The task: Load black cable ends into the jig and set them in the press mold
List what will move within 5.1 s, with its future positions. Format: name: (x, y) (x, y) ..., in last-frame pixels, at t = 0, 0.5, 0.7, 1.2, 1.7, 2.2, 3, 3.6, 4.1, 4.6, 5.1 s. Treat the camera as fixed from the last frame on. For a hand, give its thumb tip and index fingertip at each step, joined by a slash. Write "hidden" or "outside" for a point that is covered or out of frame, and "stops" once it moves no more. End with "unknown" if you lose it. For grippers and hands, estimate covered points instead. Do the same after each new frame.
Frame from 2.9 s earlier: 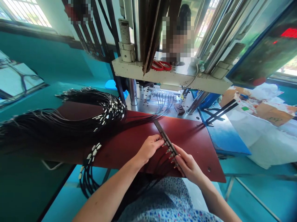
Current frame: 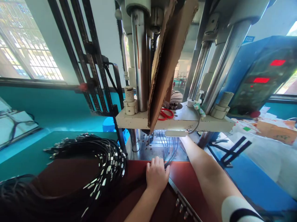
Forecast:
dark metal jig bar with grey plastic runner: hidden hidden hidden (169, 141) (169, 140) (168, 141) (193, 160) (193, 168) (205, 168) stops
bunch of black cables with metal connectors: (164, 163) (163, 162) (164, 164) (174, 168) (173, 169) (172, 169) (167, 169) (167, 162) (169, 162) stops
left hand: (166, 164)/(164, 165) (165, 163)/(164, 163) (169, 167)/(168, 163) (175, 152)/(179, 153) unknown

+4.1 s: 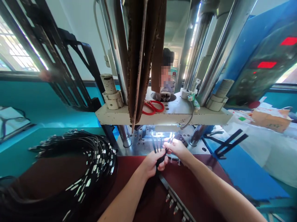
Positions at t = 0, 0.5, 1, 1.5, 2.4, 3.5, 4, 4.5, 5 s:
left hand: (166, 150)/(169, 154) (165, 146)/(171, 160) (165, 145)/(172, 161) (165, 147)/(173, 165) (166, 147)/(173, 165) (167, 150)/(173, 165) (167, 150)/(170, 160) (165, 148)/(167, 151) (164, 147)/(166, 149)

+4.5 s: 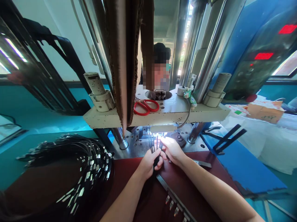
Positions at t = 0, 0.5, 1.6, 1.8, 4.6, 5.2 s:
bunch of black cables with metal connectors: (161, 211) (161, 211) (161, 211) (161, 211) (160, 175) (160, 164)
left hand: (162, 148)/(165, 150) (161, 147)/(164, 148) (161, 146)/(163, 147) (161, 146)/(163, 147) (173, 174)/(168, 174) (169, 161)/(166, 162)

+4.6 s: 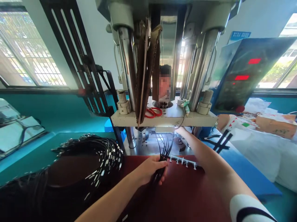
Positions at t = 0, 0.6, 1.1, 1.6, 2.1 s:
left hand: (170, 162)/(167, 165) (168, 157)/(167, 159) (155, 141)/(157, 139) (156, 142)/(162, 136) (167, 141)/(168, 135)

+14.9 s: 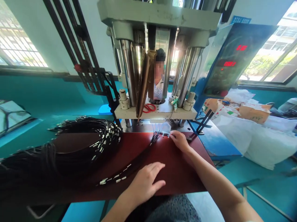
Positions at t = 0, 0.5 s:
dark metal jig bar with grey plastic runner: (167, 134) (174, 148)
left hand: (162, 180)/(165, 165) (165, 148)/(166, 146)
right hand: (171, 135)/(169, 135) (180, 147)/(180, 151)

